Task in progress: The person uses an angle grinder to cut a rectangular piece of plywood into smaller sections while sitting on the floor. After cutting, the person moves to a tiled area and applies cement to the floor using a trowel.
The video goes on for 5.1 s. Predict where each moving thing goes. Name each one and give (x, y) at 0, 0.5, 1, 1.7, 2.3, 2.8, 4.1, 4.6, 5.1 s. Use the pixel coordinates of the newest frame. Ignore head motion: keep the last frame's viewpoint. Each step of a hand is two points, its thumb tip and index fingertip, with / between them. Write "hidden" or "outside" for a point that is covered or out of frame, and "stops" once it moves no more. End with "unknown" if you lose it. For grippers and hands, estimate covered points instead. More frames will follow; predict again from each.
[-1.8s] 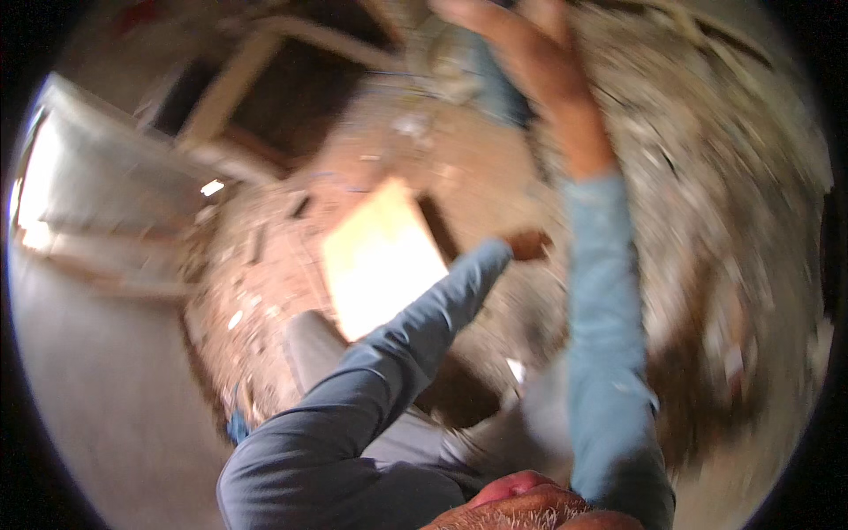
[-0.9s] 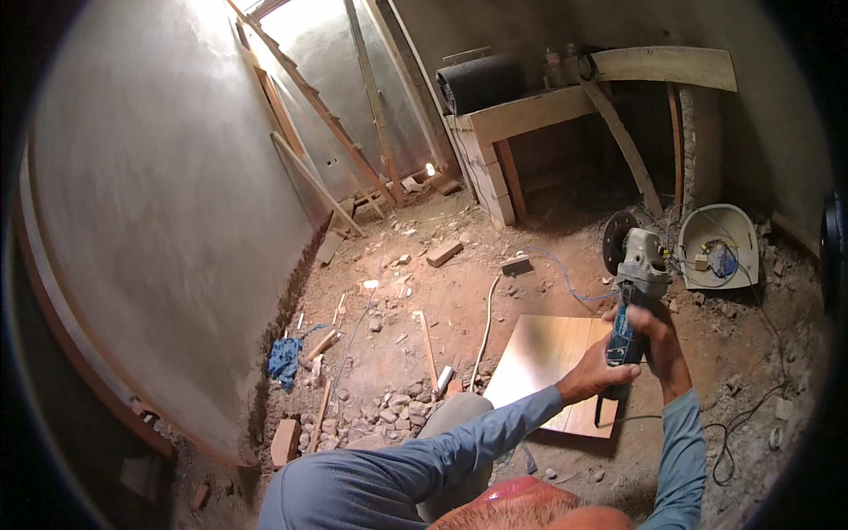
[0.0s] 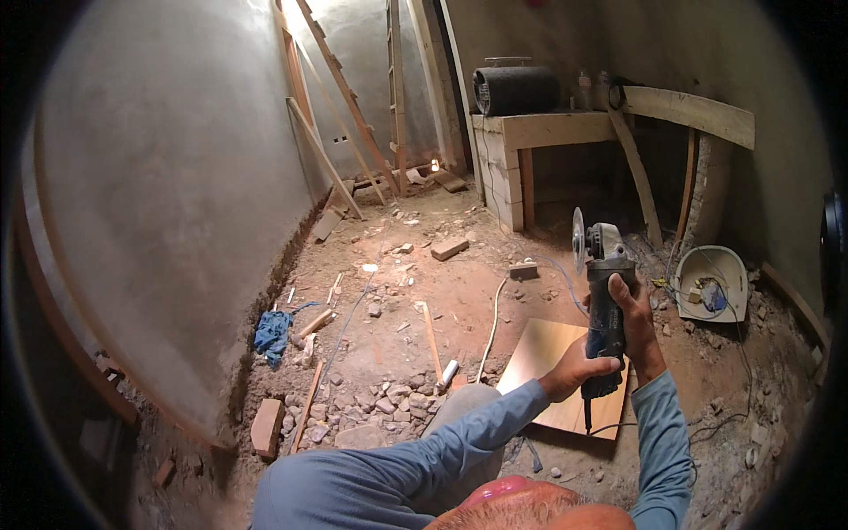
blue and grey angle grinder: (607, 299) (591, 311) (592, 317) (594, 319) (593, 320) (594, 321) (596, 325) (598, 341) (604, 344)
left hand: (616, 362)/(616, 342) (599, 364)/(598, 346) (599, 361)/(594, 349) (600, 362)/(596, 352) (598, 362)/(594, 353) (599, 358)/(594, 353) (606, 364)/(602, 355) (609, 372)/(606, 371) (615, 375)/(611, 375)
right hand: (618, 274)/(603, 274) (613, 286)/(595, 288) (609, 295)/(593, 296) (611, 299)/(594, 301) (608, 300)/(595, 298) (608, 300)/(593, 300) (616, 306)/(601, 314) (621, 313)/(600, 325) (623, 315)/(605, 331)

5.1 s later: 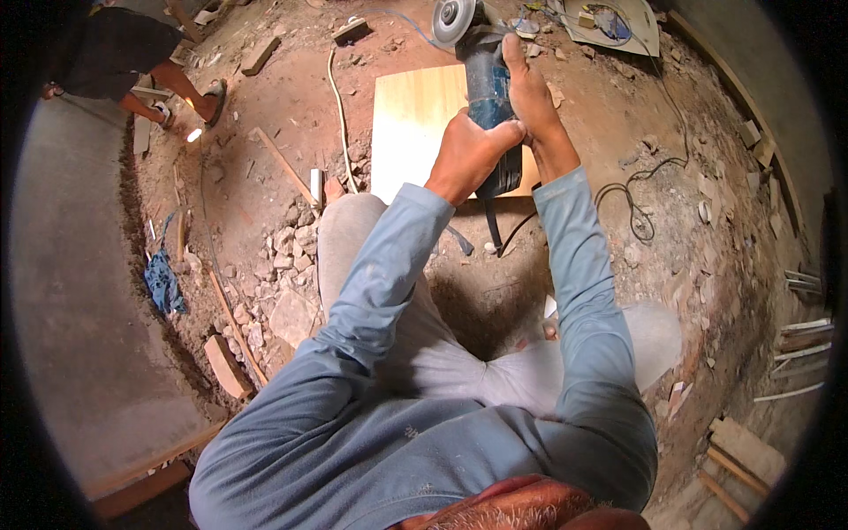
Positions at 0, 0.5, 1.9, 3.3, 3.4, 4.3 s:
blue and grey angle grinder: (488, 85) (522, 78) (451, 108) (450, 72) stops
left hand: (523, 130)/(515, 128) (516, 102)/(543, 127) (414, 182)/(413, 131) stops
right hand: (505, 41)/(481, 67) (549, 108)/(494, 102) (451, 146)/(477, 116) (443, 100)/(471, 81) stops

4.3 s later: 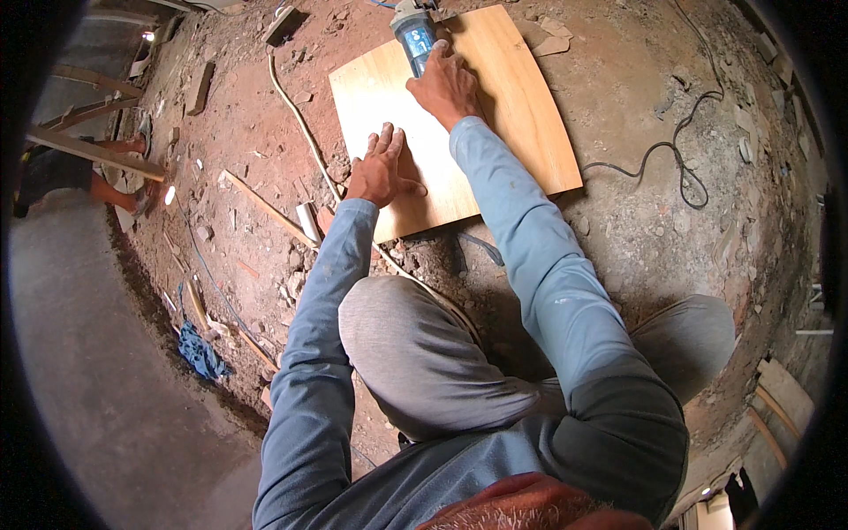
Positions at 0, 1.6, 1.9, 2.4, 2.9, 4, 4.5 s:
blue and grey angle grinder: (419, 41) (420, 49) (420, 49) (421, 53) (423, 58) (428, 65) (429, 69)
right hand: (421, 80)/(449, 44) (419, 87)/(452, 52) (423, 88)/(454, 52) (423, 93)/(455, 56) (427, 97)/(457, 59) (427, 107)/(460, 68) (434, 110)/(462, 73)

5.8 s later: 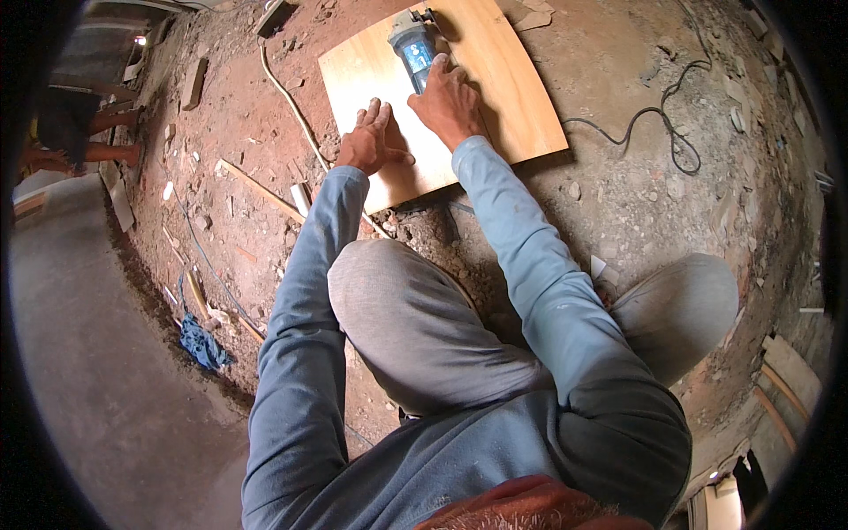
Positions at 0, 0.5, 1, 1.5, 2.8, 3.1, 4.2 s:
blue and grey angle grinder: (416, 54) (420, 59) (421, 64) (424, 69) (431, 82) (431, 85) (436, 95)
right hand: (423, 94)/(451, 58) (427, 99)/(455, 62) (423, 107)/(456, 68) (426, 112)/(458, 73) (433, 126)/(465, 86) (434, 131)/(465, 90) (442, 141)/(472, 98)

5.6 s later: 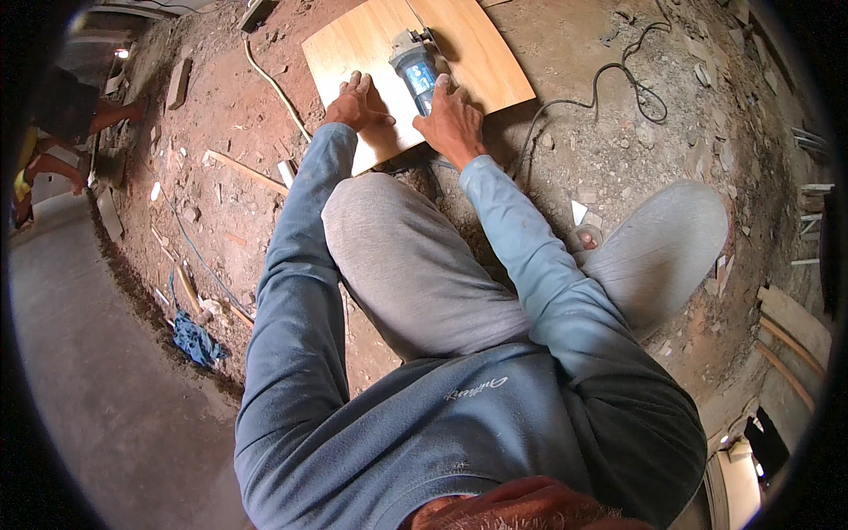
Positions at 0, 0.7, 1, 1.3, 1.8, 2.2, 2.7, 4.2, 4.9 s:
blue and grey angle grinder: (417, 77) (421, 85) (425, 89) (424, 88) (425, 89) (427, 94) (431, 102) (443, 120) (445, 129)
right hand: (424, 118)/(450, 77) (428, 128)/(455, 86) (431, 131)/(457, 89) (431, 130)/(456, 89) (430, 132)/(458, 90) (433, 137)/(460, 95) (439, 146)/(465, 103) (447, 167)/(474, 121) (450, 176)/(479, 131)

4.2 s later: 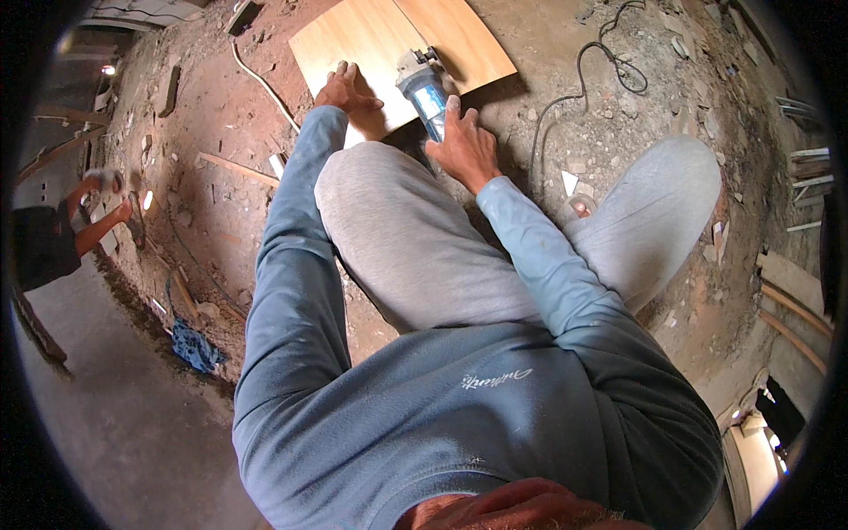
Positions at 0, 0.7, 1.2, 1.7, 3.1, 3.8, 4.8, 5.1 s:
blue and grey angle grinder: (428, 99) (430, 108) (434, 112) (438, 118) (442, 124) stops
right hand: (435, 144)/(459, 98) (439, 152)/(464, 107) (443, 157)/(467, 112) (444, 168)/(471, 119) (447, 175)/(475, 124) stops

